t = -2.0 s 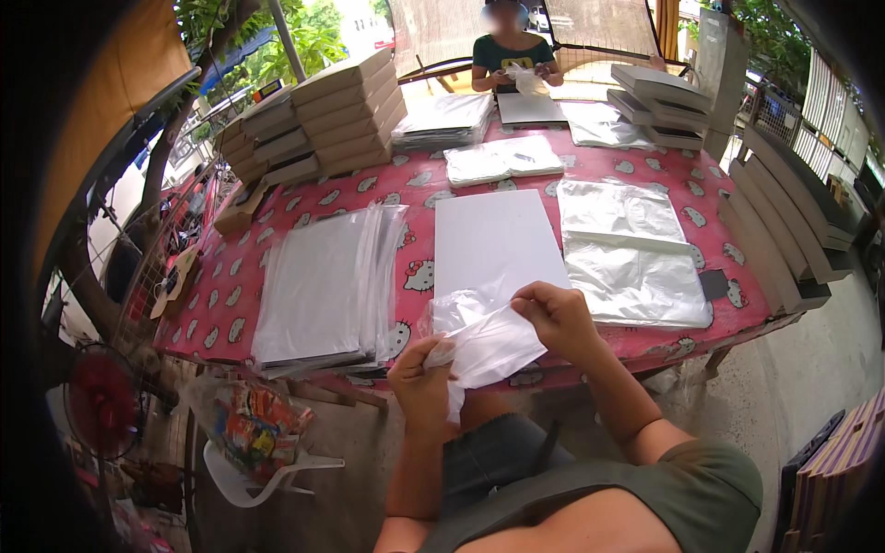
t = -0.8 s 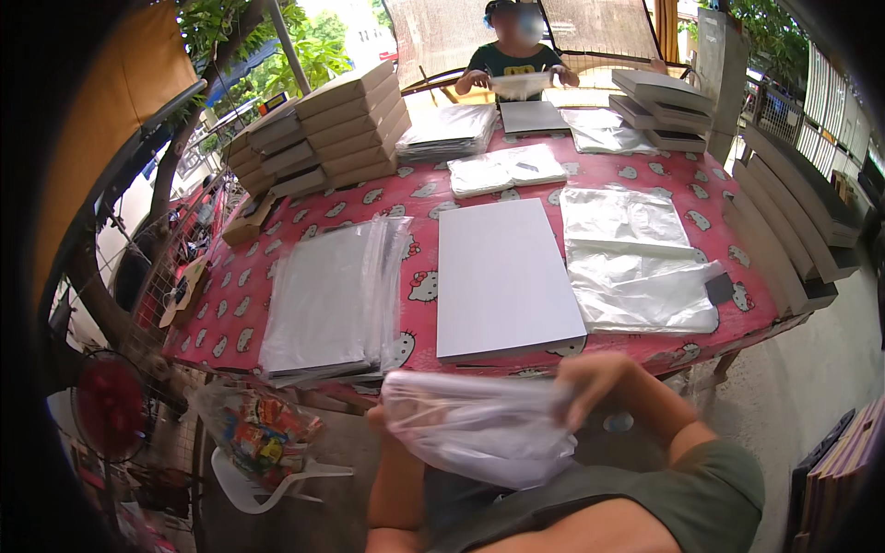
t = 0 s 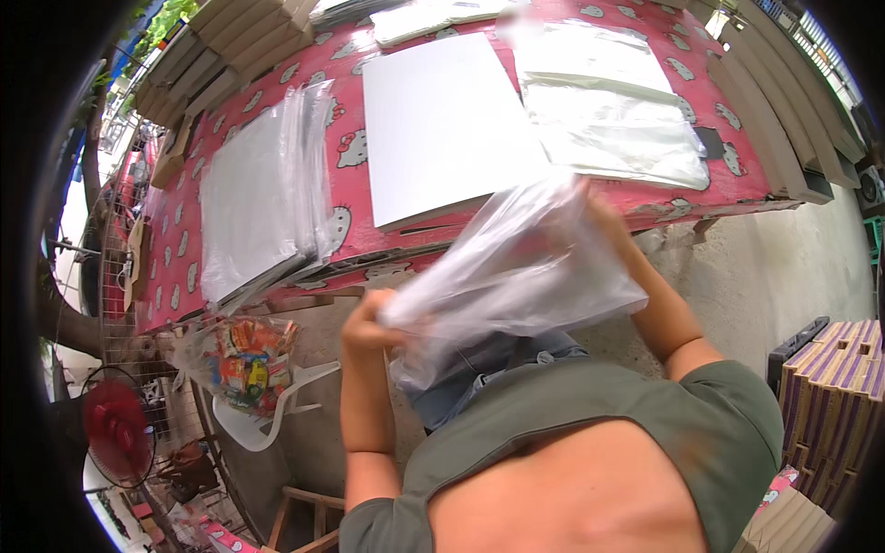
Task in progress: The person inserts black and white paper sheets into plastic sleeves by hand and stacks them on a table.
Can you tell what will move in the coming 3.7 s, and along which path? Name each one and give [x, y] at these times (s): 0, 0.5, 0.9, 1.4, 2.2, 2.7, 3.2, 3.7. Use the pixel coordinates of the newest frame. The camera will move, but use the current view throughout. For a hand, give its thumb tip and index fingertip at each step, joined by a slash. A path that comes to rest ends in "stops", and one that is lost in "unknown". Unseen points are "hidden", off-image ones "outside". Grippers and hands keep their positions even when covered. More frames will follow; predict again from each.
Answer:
clear plastic sleeve: [512, 274] [463, 273] [484, 226] [436, 163] [419, 70] [453, 207] [465, 245] [475, 260]
black and white paper sheet: [445, 127] [445, 127] [426, 138] [407, 192] [440, 149] [448, 262] [459, 280] [462, 272]
left hand: [407, 310]/[421, 296] [333, 280]/[388, 260] [387, 238]/[377, 241] [245, 269]/[218, 228] [339, 156]/[331, 149] [417, 352]/[400, 335] [403, 372]/[382, 358] [390, 377]/[388, 368]
right hand: [569, 208]/[554, 211] [564, 247]/[553, 232] [551, 182]/[561, 175] [649, 73]/[610, 48] [523, 66]/[510, 45] [565, 277]/[563, 235] [577, 310]/[577, 275] [575, 327]/[567, 307]

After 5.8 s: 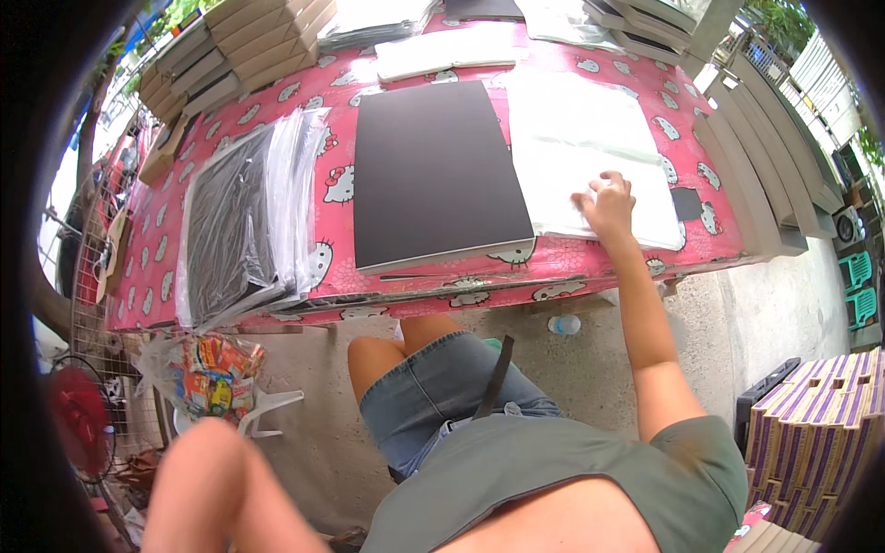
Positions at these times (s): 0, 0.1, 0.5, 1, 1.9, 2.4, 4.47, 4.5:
clear plastic sleeve: [597, 191] [594, 192] [485, 300] [448, 293] [447, 297] [512, 327] [368, 4] [362, 14]
black and white paper sheet: [436, 173] [436, 173] [436, 173] [436, 173] [436, 173] [436, 173] [386, 51] [376, 55]
right hand: [583, 195]/[595, 183] [591, 182]/[588, 171] [512, 243]/[511, 221] [475, 253]/[465, 243] [501, 268]/[499, 263] [604, 259]/[579, 258] outside outside

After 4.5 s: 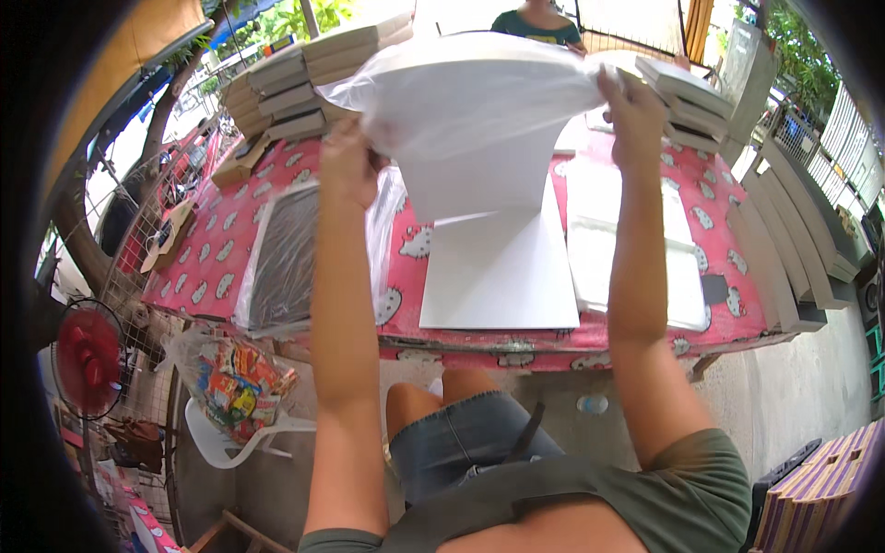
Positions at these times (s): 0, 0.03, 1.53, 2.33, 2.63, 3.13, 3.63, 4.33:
clear plastic sleeve: [470, 94] [463, 101] [496, 352] [309, 250] [321, 247] stops
black and white paper sheet: [480, 138] [470, 139] [499, 354] [308, 249] [323, 246] stops
clear plastic sleeve: hidden hidden hidden [621, 270] [635, 273] [541, 352] [503, 350] [505, 378]
left hand: [362, 127]/[369, 120] [373, 131]/[379, 126] [407, 451]/[416, 438] [305, 313]/[296, 297] [395, 293]/[388, 275] [496, 331]/[492, 321] [440, 323]/[438, 319] [439, 370]/[453, 369]
right hand: [597, 77]/[602, 66] [596, 79]/[602, 67] [583, 460]/[575, 419] [457, 293]/[456, 282] [639, 264]/[637, 263] [547, 350]/[548, 346] [529, 316]/[534, 314] [518, 422]/[516, 420]

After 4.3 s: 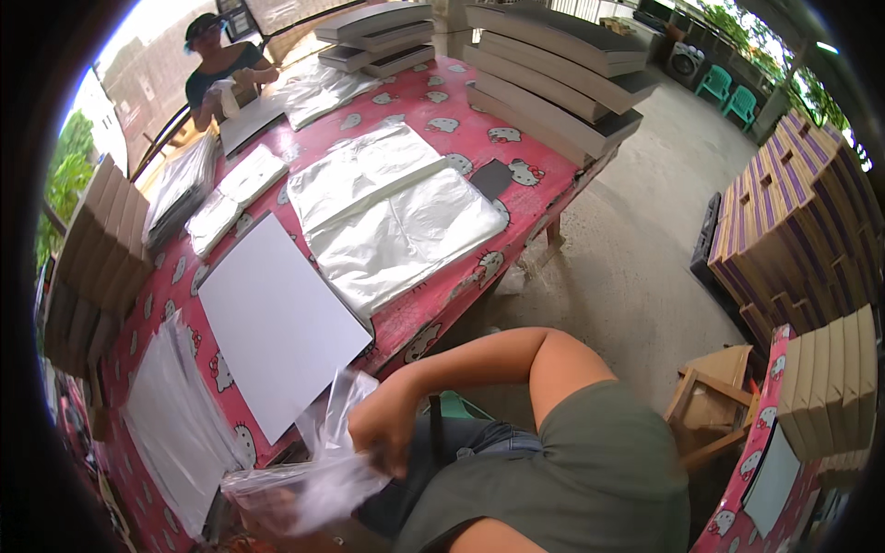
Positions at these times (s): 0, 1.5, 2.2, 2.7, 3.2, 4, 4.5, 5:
clear plastic sleeve: [315, 470] [327, 391] [138, 297] [195, 284] [345, 395] [173, 448] [180, 436] [180, 436]
black and white paper sheet: [279, 321] [277, 319] [183, 316] [239, 307] [354, 400] [176, 450] [180, 440] [180, 440]
clear plastic sleeve: hidden hidden hidden hidden hidden [291, 337] [291, 337] [384, 248]
left hand: [299, 475]/[312, 460] [270, 433]/[265, 434] [111, 437]/[108, 416] [187, 374]/[169, 373] [372, 526]/[375, 520] [180, 523]/[176, 523] [187, 506]/[186, 512] [232, 421]/[200, 419]
right hand: [375, 479]/[380, 470] [367, 321]/[364, 311] [196, 198]/[201, 198] [251, 246]/[255, 214] [469, 412]/[465, 399] [224, 467]/[215, 463] [311, 301]/[308, 290] [428, 167]/[424, 160]

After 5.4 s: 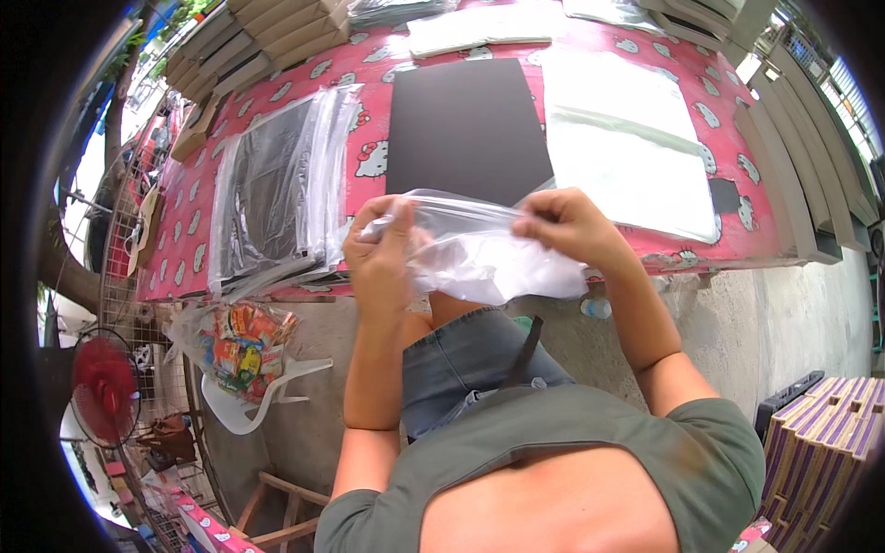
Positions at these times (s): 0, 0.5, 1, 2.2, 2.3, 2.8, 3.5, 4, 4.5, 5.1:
clear plastic sleeve: [484, 252] [371, 272] [337, 293] [229, 517] [249, 504] [245, 513] [269, 481] [256, 513] [278, 479] [408, 297]
left hand: [413, 207]/[412, 199] [321, 228]/[324, 212] [297, 239]/[308, 235] [226, 510]/[218, 487] [239, 498]/[242, 475] [231, 518]/[218, 488] [327, 500]/[330, 491] [307, 493]/[313, 481] [320, 469]/[327, 468] [362, 270]/[372, 270]
right hand: [515, 230]/[526, 234] [479, 197]/[490, 199] [471, 192]/[473, 181] [300, 382]/[291, 383] [324, 382]/[323, 378] [325, 370]/[327, 375] [304, 299]/[310, 311] [287, 344]/[293, 334] [353, 327]/[342, 311] [567, 244]/[573, 240]

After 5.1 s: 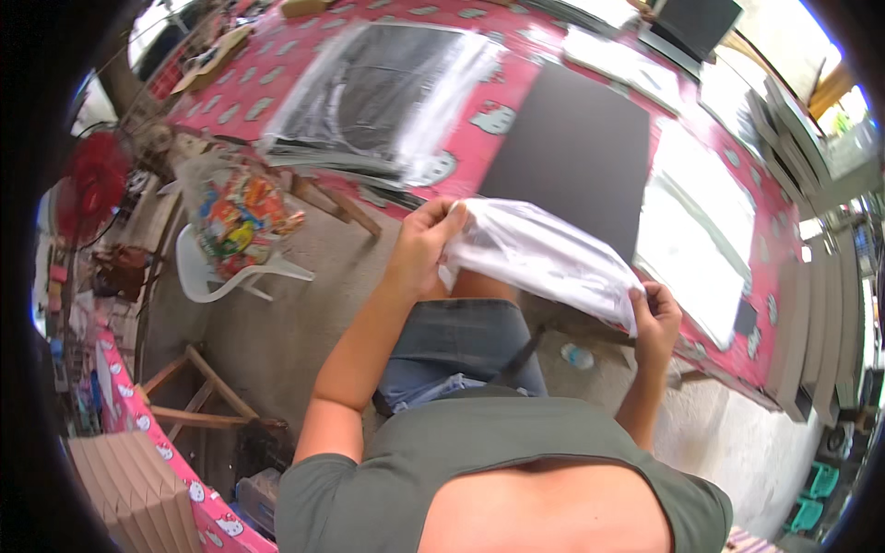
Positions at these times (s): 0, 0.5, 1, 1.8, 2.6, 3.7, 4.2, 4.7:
clear plastic sleeve: [542, 259] [560, 251] [590, 82] [562, 69] [554, 271] [366, 122] [390, 87] [390, 87]
black and white paper sheet: [574, 155] [575, 165] [589, 112] [559, 104] [555, 276] [361, 122] [387, 87] [387, 87]
left hand: [454, 207]/[461, 213] [483, 217]/[478, 212] [401, 29]/[440, 5] [496, 75]/[489, 57] [415, 347]/[412, 335] [281, 124]/[265, 113] [314, 153]/[306, 150] [491, 168]/[470, 142]
right hand: [629, 291]/[633, 292] [633, 280]/[639, 275] [760, 176]/[753, 160] [661, 121]/[683, 123] [607, 393]/[612, 373] [383, 162]/[396, 135] [546, 203]/[554, 182] [733, 265]/[730, 264]

